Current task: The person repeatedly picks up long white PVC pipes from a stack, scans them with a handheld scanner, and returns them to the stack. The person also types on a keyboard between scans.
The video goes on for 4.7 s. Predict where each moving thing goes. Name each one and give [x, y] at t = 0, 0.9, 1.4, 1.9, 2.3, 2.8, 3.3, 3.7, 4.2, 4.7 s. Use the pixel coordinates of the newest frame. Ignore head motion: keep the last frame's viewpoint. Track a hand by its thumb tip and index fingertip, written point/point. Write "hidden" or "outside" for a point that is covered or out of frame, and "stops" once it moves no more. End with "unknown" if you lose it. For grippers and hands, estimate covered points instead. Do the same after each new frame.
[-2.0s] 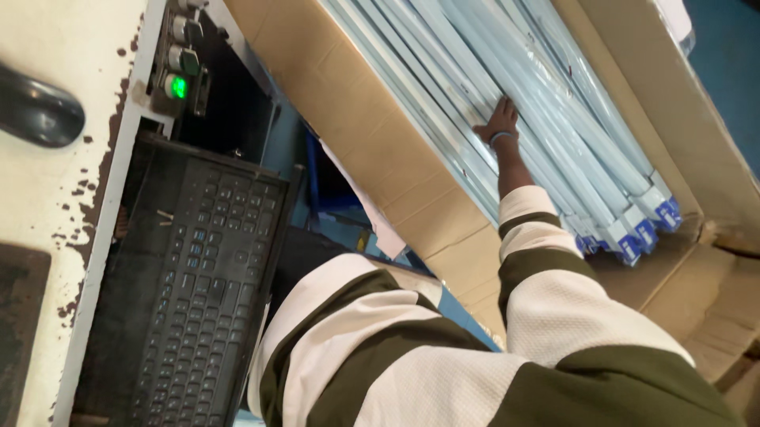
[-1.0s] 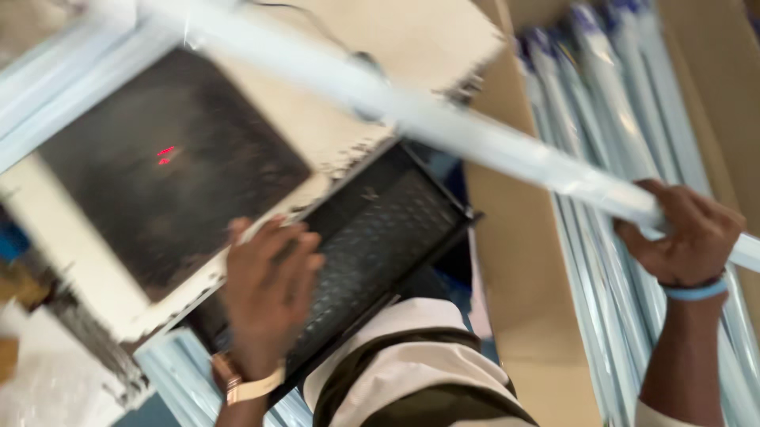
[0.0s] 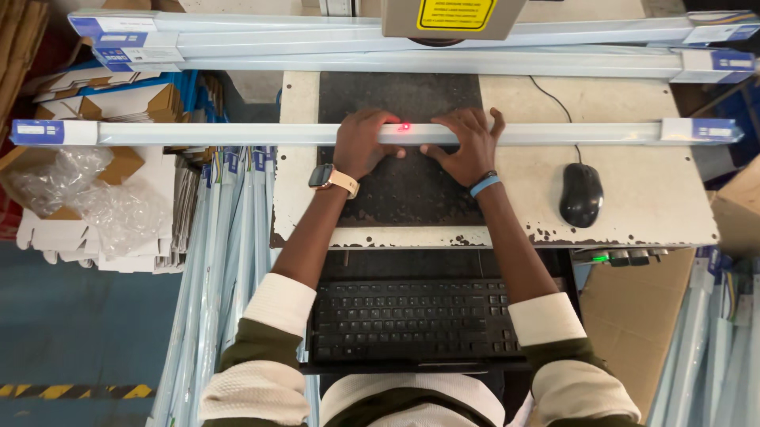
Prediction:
right hand: [419, 147]/[433, 122] [422, 152]/[438, 126] [422, 150]/[444, 115] [466, 348]/[480, 328] [471, 348]/[476, 332] [471, 318]/[500, 290] [477, 252]/[506, 233] stops

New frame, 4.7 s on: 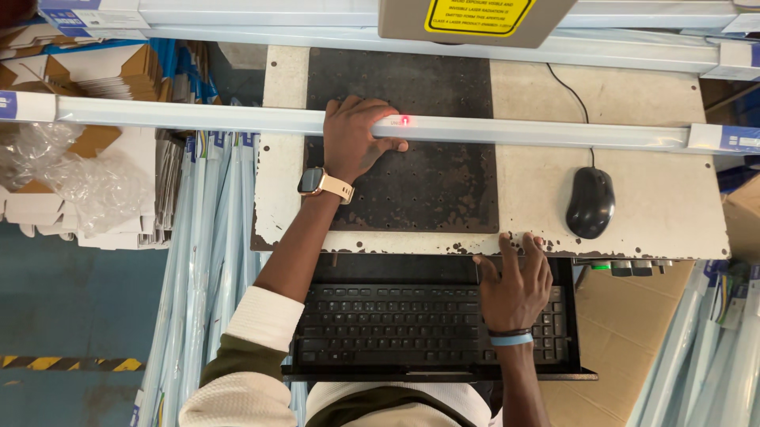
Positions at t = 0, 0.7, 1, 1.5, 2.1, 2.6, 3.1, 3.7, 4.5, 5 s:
long white wrapped tube with blue end labels: [378, 125] [382, 126] [380, 124] [364, 202] [210, 295] [255, 266] hidden hidden hidden hidden
long white wrapped tube with green-striped and blue end labels: hidden hidden hidden hidden hidden hidden hidden outside outside [675, 384]
left hand: [410, 150]/[393, 117] [408, 150]/[394, 117] [409, 149]/[395, 117] [421, 203]/[382, 172] [243, 347]/[236, 367] [273, 302]/[254, 300] [257, 290]/[271, 285] outside [492, 362]/[514, 358] [456, 356]/[479, 342]
right hand: [475, 256]/[504, 237] [476, 256]/[504, 238] [480, 254]/[506, 236] [491, 247]/[516, 226] [523, 226]/[548, 207] [529, 233]/[549, 214] [500, 248]/[517, 226] outside outside unknown

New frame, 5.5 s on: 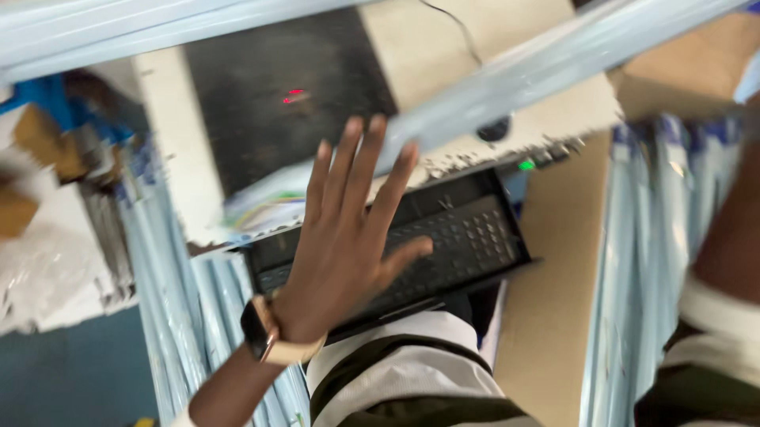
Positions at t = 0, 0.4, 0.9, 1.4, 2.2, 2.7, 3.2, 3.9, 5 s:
long white wrapped tube with green-striped and blue end labels: [564, 57] [345, 112] [291, 96] [297, 98] stops
left hand: [433, 248]/[409, 149] [316, 158]/[294, 115] [308, 113]/[293, 86] [318, 115]/[296, 89] stops
right hand: outside [383, 160]/[380, 121] [339, 102]/[335, 70] [338, 105]/[332, 72] [349, 106]/[354, 71] [436, 283]/[441, 266] [453, 238]/[460, 218] [449, 193]/[458, 176] [449, 188]/[458, 176]

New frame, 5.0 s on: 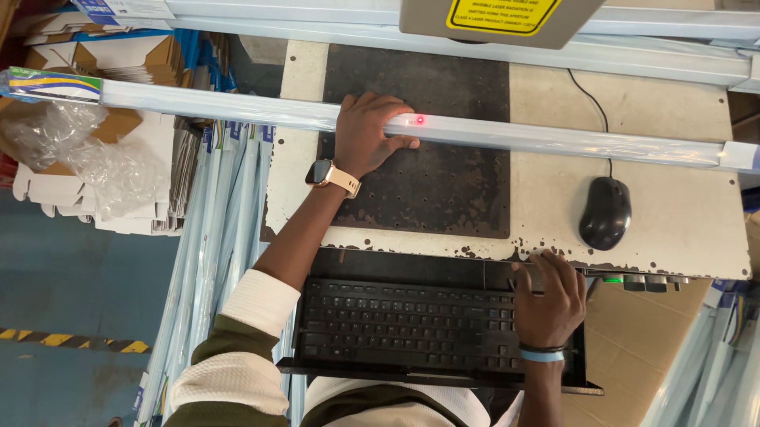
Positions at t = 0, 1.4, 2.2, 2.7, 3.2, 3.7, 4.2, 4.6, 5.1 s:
long white wrapped tube with green-striped and blue end labels: [406, 125] [406, 125] [10, 351] [236, 257] [254, 239] hidden hidden hidden hidden
left hand: [419, 149]/[408, 116] [418, 148]/[408, 115] [35, 273]/outside [256, 323]/[247, 335] [270, 266]/[255, 266] [316, 267]/[345, 259] outside [475, 329]/[496, 309] [356, 264]/[371, 233]
right hand: [519, 265]/[533, 257] [529, 263]/[536, 256] [530, 253]/[540, 250] [573, 262]/[571, 252] [567, 253]/[568, 247] [527, 262]/[533, 266] outside outside outside

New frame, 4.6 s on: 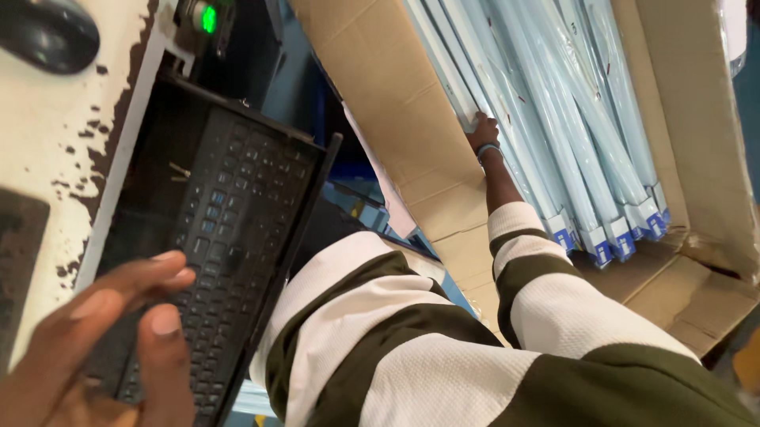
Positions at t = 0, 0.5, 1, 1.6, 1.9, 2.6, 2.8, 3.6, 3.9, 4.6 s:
long white wrapped tube with green-striped end labels: [456, 65] [517, 6] [519, 12] outside [232, 46] outside outside outside outside outside
left hand: [158, 329]/[119, 311] [146, 320]/[101, 297] [165, 305]/[131, 277] [131, 363]/[70, 354] outside outside outside outside outside outside
right hand: [450, 119]/[478, 98] [534, 67]/[570, 44] [541, 94]/[537, 85] outside unknown

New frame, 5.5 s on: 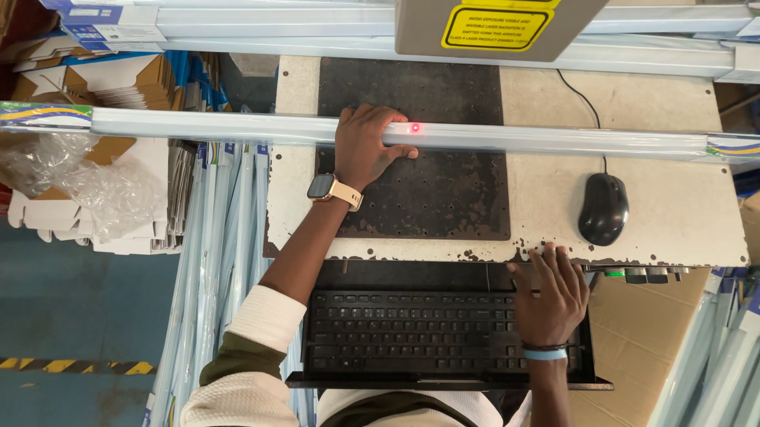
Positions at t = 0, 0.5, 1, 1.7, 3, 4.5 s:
long white wrapped tube with green-striped end labels: [398, 134] [399, 135] [399, 134] [398, 135] [385, 131] [227, 279]
left hand: [419, 158]/[401, 124] [419, 159]/[401, 124] [419, 158]/[401, 125] [421, 159]/[402, 125] [416, 155]/[401, 123] [249, 347]/[233, 367]
right hand: [514, 264]/[534, 252] [513, 263]/[533, 253] [514, 263]/[533, 253] [515, 264]/[533, 254] [509, 259]/[530, 246] [550, 250]/[565, 240]

